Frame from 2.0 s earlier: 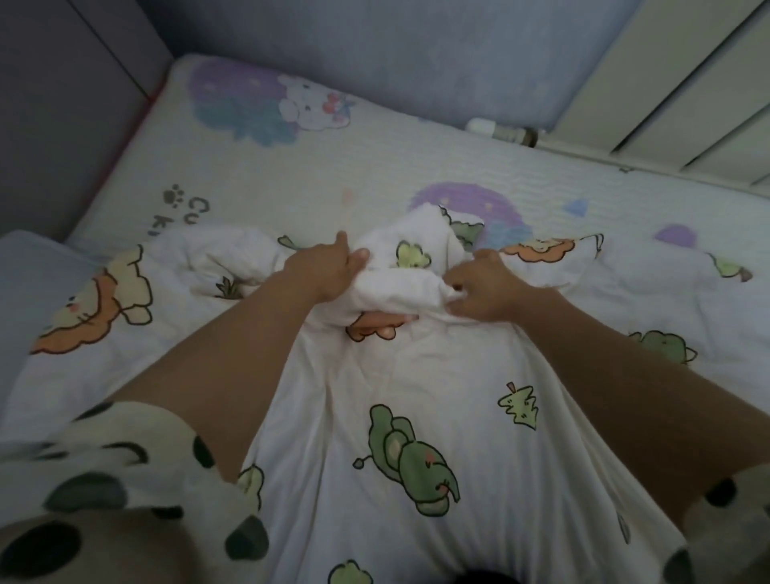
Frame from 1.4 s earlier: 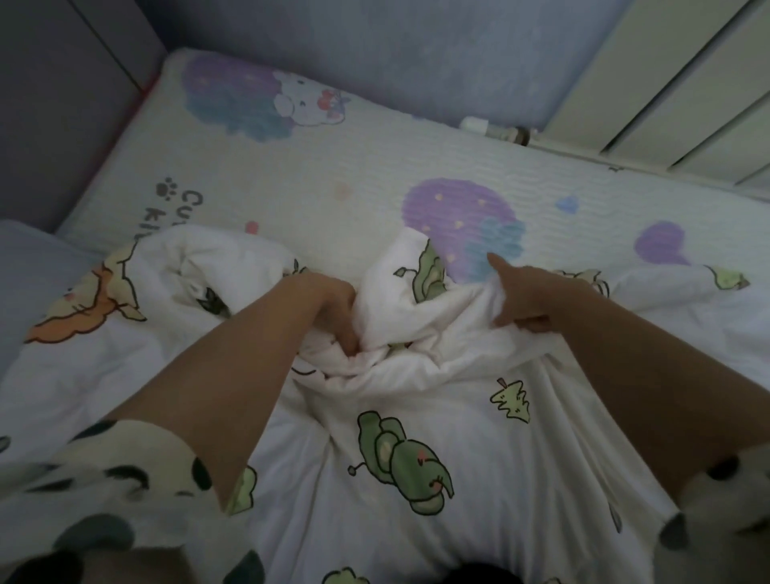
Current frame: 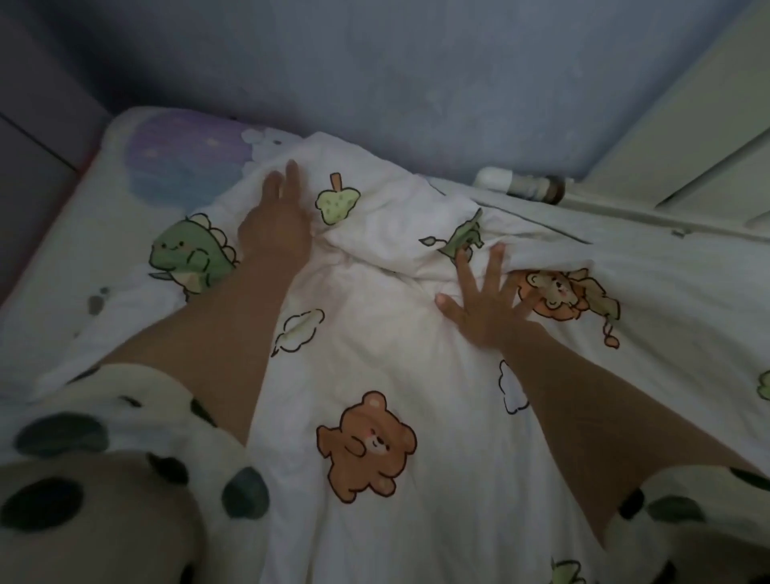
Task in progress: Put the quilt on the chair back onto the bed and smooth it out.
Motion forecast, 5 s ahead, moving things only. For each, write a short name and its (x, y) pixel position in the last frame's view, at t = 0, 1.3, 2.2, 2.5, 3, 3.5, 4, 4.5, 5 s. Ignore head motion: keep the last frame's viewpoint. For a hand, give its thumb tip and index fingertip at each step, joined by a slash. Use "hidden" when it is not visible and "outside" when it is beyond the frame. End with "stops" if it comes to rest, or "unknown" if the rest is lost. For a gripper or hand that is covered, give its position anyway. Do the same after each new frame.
white quilt with cartoon animal print: (421, 385) (434, 344) (426, 316) (424, 305) (430, 305) (436, 306) (441, 308) (418, 316) (447, 327)
left hand: (301, 210)/(289, 159) (390, 257)/(369, 183) (395, 260)/(364, 167) (392, 245)/(360, 162) (401, 224)/(368, 166) (312, 112)/(307, 103) (378, 173)/(371, 167) (383, 236)/(381, 201) (373, 235)/(381, 202)
right hand: (436, 290)/(463, 246) (443, 272)/(466, 233) (565, 202)/(568, 208) (519, 197)/(540, 176) (485, 210)/(526, 181) (485, 209)/(530, 180) (485, 210)/(512, 190) (486, 207)/(515, 187) (384, 252)/(401, 217)

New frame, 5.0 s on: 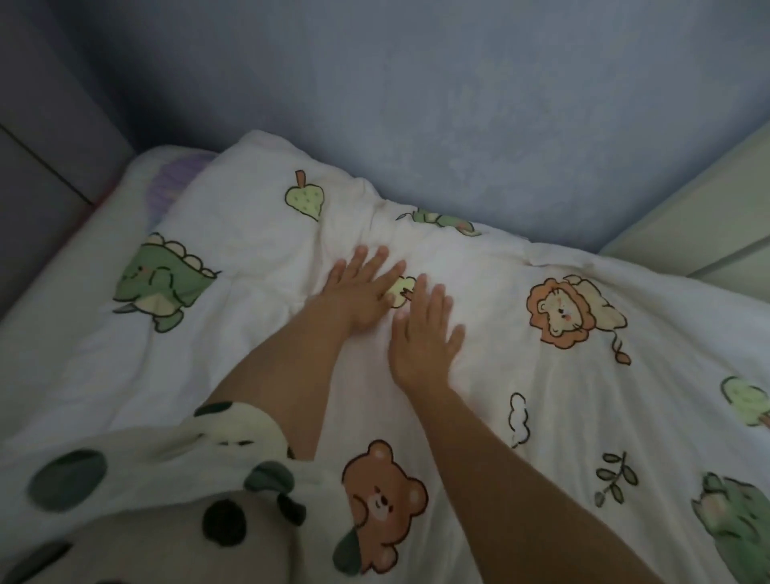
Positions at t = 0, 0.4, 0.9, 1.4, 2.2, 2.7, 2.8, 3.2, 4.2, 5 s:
white quilt with cartoon animal print: (463, 397) (382, 388) (375, 388) (375, 380) (390, 379) (406, 354) (408, 351) (415, 355) (412, 364) (446, 417)
left hand: (391, 292)/(401, 259) (184, 164)/(146, 139) (278, 166)/(248, 166) (228, 162)/(206, 101) (182, 180)/(174, 156) (168, 182)/(189, 140) (171, 189)/(192, 142) (161, 158)/(172, 124) (209, 276)/(211, 231) (269, 417)/(274, 369)
right hand: (404, 313)/(423, 278) (388, 323)/(416, 289) (391, 323)/(417, 290) (391, 325)/(417, 291) (390, 320)/(415, 282) (247, 292)/(272, 255) (249, 294)/(274, 256) (250, 293)/(276, 258) (246, 298)/(269, 260) (308, 426)/(323, 376)

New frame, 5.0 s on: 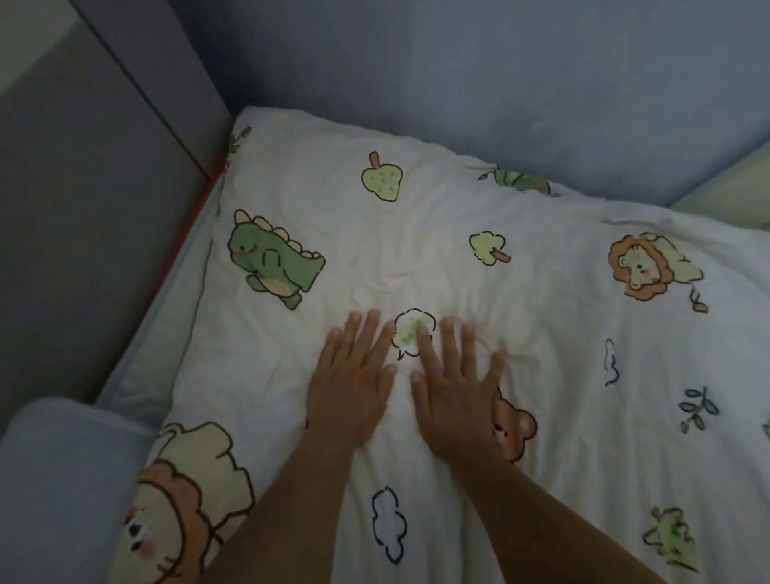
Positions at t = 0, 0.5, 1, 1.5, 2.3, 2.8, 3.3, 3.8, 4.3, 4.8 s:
white quilt with cartoon animal print: (505, 361) (505, 361) (505, 361) (505, 361) (505, 361) (505, 361) (507, 559) (491, 558) (507, 579) (507, 579)
left hand: (389, 365)/(384, 324) (384, 369)/(383, 324) (385, 360)/(384, 318) (383, 358)/(383, 317) (393, 384)/(389, 341) outside outside outside outside outside
right hand: (421, 372)/(430, 329) (416, 373)/(426, 330) (415, 370)/(425, 327) (414, 366)/(421, 324) (431, 471)/(436, 426) (430, 561)/(433, 501) outside outside outside outside

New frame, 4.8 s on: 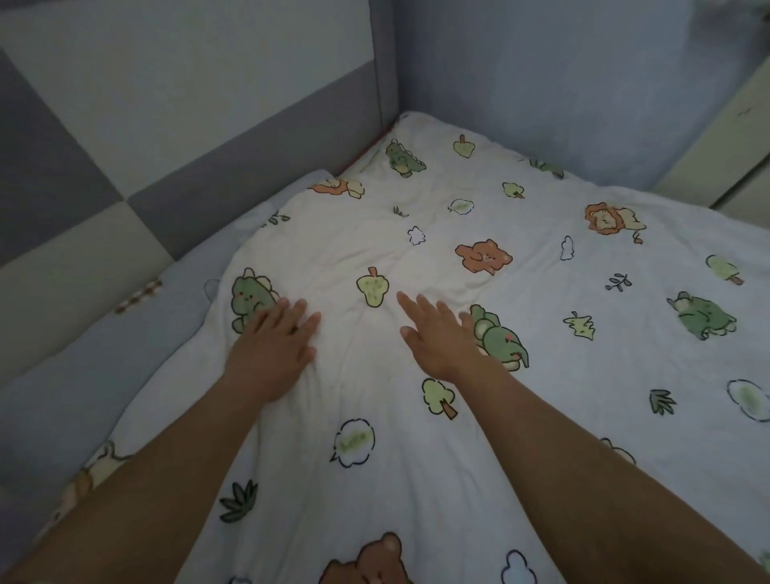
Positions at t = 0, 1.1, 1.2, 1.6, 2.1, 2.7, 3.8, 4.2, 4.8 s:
white quilt with cartoon animal print: (487, 355) (374, 392) (367, 397) (398, 412) (304, 407) (171, 551) outside outside outside
left hand: (315, 340)/(319, 304) (90, 490)/(102, 422) (75, 505)/(91, 433) (54, 513)/(90, 451) outside/(24, 377) outside outside outside outside
right hand: (407, 324)/(403, 289) (144, 407)/(123, 367) (130, 420)/(95, 386) (113, 419)/(112, 406) (46, 349)/(36, 339) outside outside outside outside

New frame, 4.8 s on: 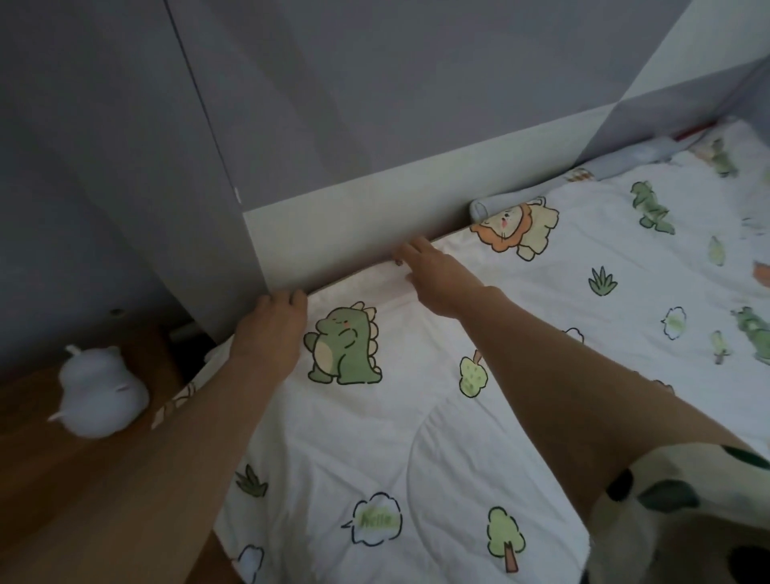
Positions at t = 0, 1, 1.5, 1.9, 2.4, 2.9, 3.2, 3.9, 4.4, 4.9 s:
white quilt with cartoon animal print: (505, 397) outside stops
left hand: (285, 322)/(296, 298) (623, 438)/(624, 427) outside unknown
right hand: (411, 276)/(398, 258) (683, 456)/(672, 429) outside unknown

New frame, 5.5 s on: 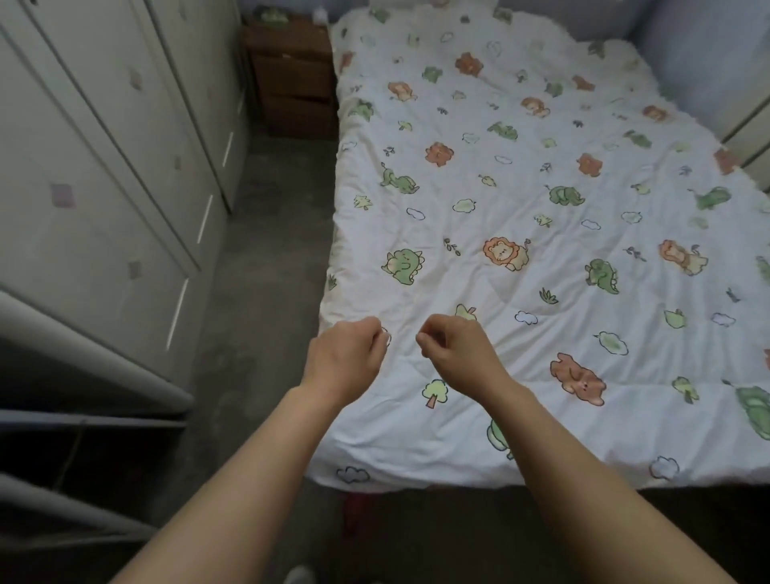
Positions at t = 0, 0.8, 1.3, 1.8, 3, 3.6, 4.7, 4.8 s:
white quilt with cartoon animal print: (529, 217) (508, 288) (501, 283) (516, 231) (516, 231) (516, 231) (405, 159) (401, 156)
left hand: (382, 323)/(369, 338) (337, 433)/(345, 436) (299, 475)/(311, 463) (338, 429)/(348, 414) (300, 201)/(311, 204) (328, 180)/(334, 181) (324, 164)/(320, 167) (321, 158)/(317, 160)
right hand: (422, 334)/(425, 347) (426, 473)/(415, 460) (379, 490)/(371, 474) (394, 428)/(386, 419) (342, 214)/(340, 220) (340, 199)/(337, 205) (300, 190)/(325, 193) (287, 192)/(320, 191)

